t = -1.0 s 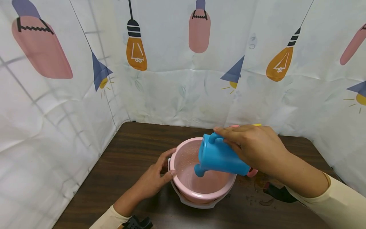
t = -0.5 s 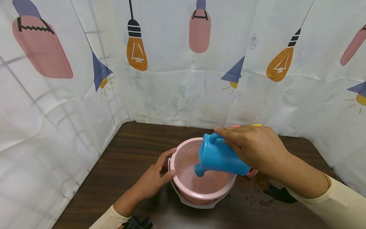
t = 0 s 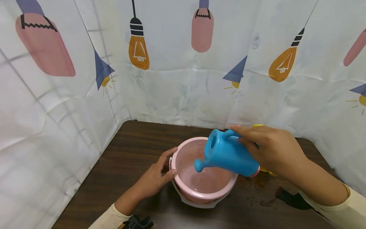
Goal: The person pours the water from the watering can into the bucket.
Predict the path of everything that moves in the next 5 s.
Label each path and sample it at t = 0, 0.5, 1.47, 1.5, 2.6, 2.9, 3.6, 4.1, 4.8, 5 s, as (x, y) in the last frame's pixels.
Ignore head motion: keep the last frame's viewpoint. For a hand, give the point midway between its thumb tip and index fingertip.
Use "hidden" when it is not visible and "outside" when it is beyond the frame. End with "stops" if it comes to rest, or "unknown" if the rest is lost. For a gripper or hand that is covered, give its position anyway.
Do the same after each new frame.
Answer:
blue watering can: (230, 154) (240, 152) (255, 157) (255, 158) (291, 148) (301, 146) (313, 143) (318, 142) (308, 147) (306, 148)
right hand: (231, 137) (254, 137) (281, 155) (282, 155) (317, 160) (325, 159) (336, 157) (338, 157) (326, 164) (323, 165)

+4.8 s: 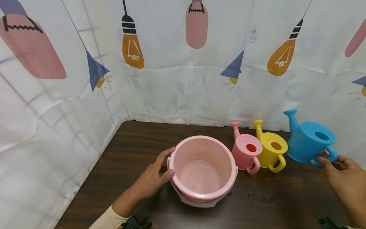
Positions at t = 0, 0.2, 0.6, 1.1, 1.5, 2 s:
blue watering can: (309, 142) (307, 144) (304, 147) (300, 151) (299, 155) (299, 156)
right hand: (328, 160) (325, 161) (318, 165) (313, 167) (311, 170) (308, 174)

